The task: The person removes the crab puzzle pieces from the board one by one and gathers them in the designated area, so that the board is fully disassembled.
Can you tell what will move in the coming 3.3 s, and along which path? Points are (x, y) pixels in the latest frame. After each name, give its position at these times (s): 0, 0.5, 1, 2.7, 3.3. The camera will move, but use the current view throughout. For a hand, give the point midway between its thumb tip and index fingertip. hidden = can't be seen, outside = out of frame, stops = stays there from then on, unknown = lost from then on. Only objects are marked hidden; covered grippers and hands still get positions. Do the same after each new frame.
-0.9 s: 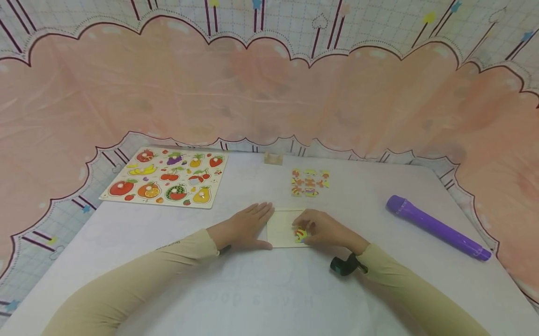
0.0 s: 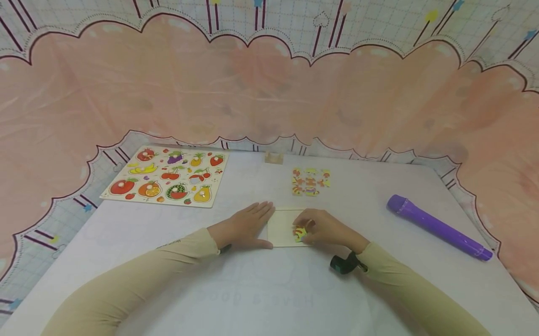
small yellow crab puzzle piece: (300, 233) (308, 224) (321, 209) (326, 192) (326, 192)
right hand: (293, 233) (301, 223) (316, 209) (324, 193) (325, 194)

